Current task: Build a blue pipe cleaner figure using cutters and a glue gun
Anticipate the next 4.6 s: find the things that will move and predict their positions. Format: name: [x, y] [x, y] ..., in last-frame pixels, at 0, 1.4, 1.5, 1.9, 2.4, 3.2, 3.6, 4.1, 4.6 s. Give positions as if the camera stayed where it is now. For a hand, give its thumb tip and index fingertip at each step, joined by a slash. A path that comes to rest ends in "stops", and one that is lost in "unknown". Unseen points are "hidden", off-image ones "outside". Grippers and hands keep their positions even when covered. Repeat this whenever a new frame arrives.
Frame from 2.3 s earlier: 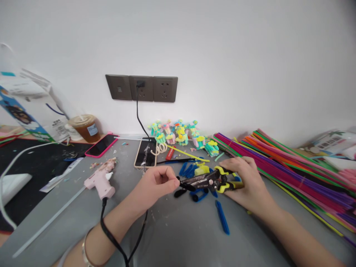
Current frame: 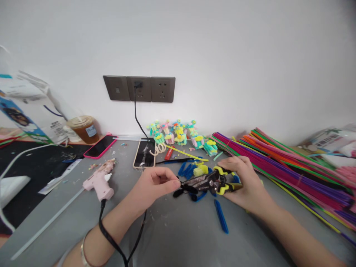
yellow and black cutters: [214, 182] [219, 179] [219, 179] [220, 178] [217, 166] [212, 167] [215, 165] [230, 154] [232, 157]
short black pipe cleaner piece: [189, 188] [192, 181] [192, 181] [191, 180] [193, 160] [184, 161] [186, 157] [204, 141] [204, 143]
left hand: [184, 183]/[174, 190] [178, 171]/[181, 180] [178, 171]/[181, 179] [177, 169]/[179, 179] [173, 167]/[176, 173] [173, 174]/[174, 170] [170, 172]/[171, 170] [168, 171]/[169, 170] [164, 166]/[165, 167]
right hand: [218, 179]/[217, 170] [218, 177]/[221, 167] [218, 178]/[221, 167] [219, 176]/[221, 167] [218, 171]/[223, 162] [216, 173]/[220, 165] [219, 171]/[221, 162] [231, 163]/[238, 154] [232, 165]/[239, 156]

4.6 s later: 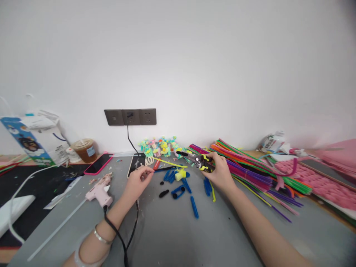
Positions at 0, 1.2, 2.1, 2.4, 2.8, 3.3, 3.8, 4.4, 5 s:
yellow and black cutters: [201, 162] [194, 168] [192, 170] [192, 170] [192, 170] [193, 170] [189, 174] [187, 177] [187, 177]
short black pipe cleaner piece: [182, 154] [175, 165] [174, 167] [173, 168] [173, 168] [174, 168] [169, 175] [166, 180] [166, 180]
left hand: [152, 173]/[154, 174] [154, 177]/[157, 179] [155, 177]/[157, 179] [154, 177]/[157, 179] [154, 176]/[157, 178] [154, 177]/[157, 179] [160, 178]/[161, 179] [161, 181]/[162, 181] [161, 181]/[160, 184]
right hand: [202, 167]/[204, 160] [197, 172]/[197, 163] [196, 174]/[196, 165] [195, 174]/[195, 165] [195, 174]/[196, 165] [196, 174]/[196, 164] [194, 177]/[193, 169] [192, 179]/[190, 171] [192, 178]/[190, 172]

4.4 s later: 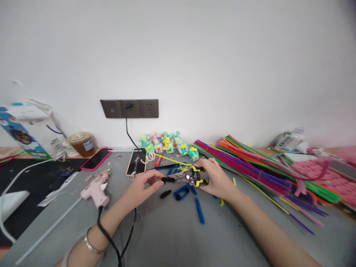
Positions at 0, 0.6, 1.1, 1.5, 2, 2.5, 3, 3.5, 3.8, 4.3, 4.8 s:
left hand: [162, 181]/[164, 181] [163, 181]/[162, 184] [162, 180]/[161, 184] [162, 180]/[161, 185] [162, 180]/[161, 185] [162, 180]/[161, 185] [162, 180]/[161, 185] [162, 180]/[163, 185] [162, 180]/[161, 186] [161, 180]/[160, 188] [160, 183]/[158, 188]

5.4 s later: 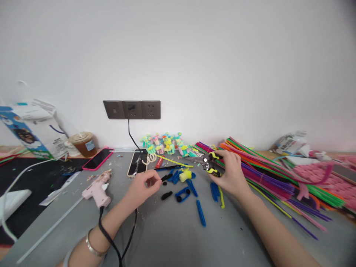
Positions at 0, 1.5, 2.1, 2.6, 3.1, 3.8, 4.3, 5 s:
yellow and black cutters: [209, 162] [209, 172] stops
short black pipe cleaner piece: [167, 177] [169, 179] [173, 186] [171, 182] [169, 179] [171, 183] [174, 190] [171, 185]
left hand: [159, 181]/[158, 187] [161, 181]/[161, 188] [164, 186]/[166, 192] [162, 182]/[162, 189] [160, 180]/[161, 187] [162, 182]/[163, 188] [164, 188]/[168, 191] [161, 182]/[166, 187]
right hand: [209, 168]/[212, 155] [202, 169]/[200, 167] [183, 186]/[174, 182] [207, 163]/[204, 166] [253, 149]/[247, 151] [203, 166]/[201, 165] [190, 178]/[174, 183] [177, 182]/[175, 186]

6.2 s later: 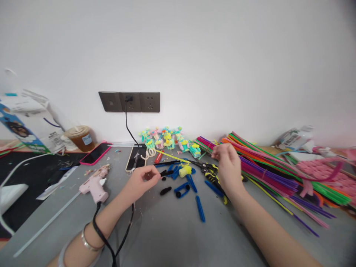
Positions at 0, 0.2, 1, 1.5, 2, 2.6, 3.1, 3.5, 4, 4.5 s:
short black pipe cleaner piece: [167, 173] [167, 173] [171, 178] [170, 181] stops
left hand: [160, 175]/[156, 182] [161, 175]/[157, 182] [165, 182]/[164, 185] [166, 183]/[168, 179] [167, 186]/[169, 182] [167, 188]/[169, 184] [168, 187]/[170, 184] [167, 187]/[169, 183] [166, 185]/[170, 182] [165, 184]/[169, 183]
right hand: [220, 143]/[218, 153] [186, 164]/[184, 163] [175, 175]/[178, 179] [174, 178]/[176, 182] stops

